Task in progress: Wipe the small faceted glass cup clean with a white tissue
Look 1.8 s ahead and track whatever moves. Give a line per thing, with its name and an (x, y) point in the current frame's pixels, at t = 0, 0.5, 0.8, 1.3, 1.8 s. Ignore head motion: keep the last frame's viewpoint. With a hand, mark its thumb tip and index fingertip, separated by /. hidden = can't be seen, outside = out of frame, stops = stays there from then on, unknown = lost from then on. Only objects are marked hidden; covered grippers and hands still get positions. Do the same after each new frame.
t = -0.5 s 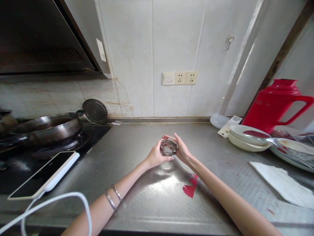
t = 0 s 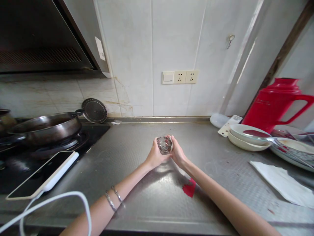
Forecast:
left hand: (172, 155)/(162, 138) (171, 154)/(165, 139) (172, 160)/(169, 141) (169, 152)/(159, 139) (174, 157)/(168, 140)

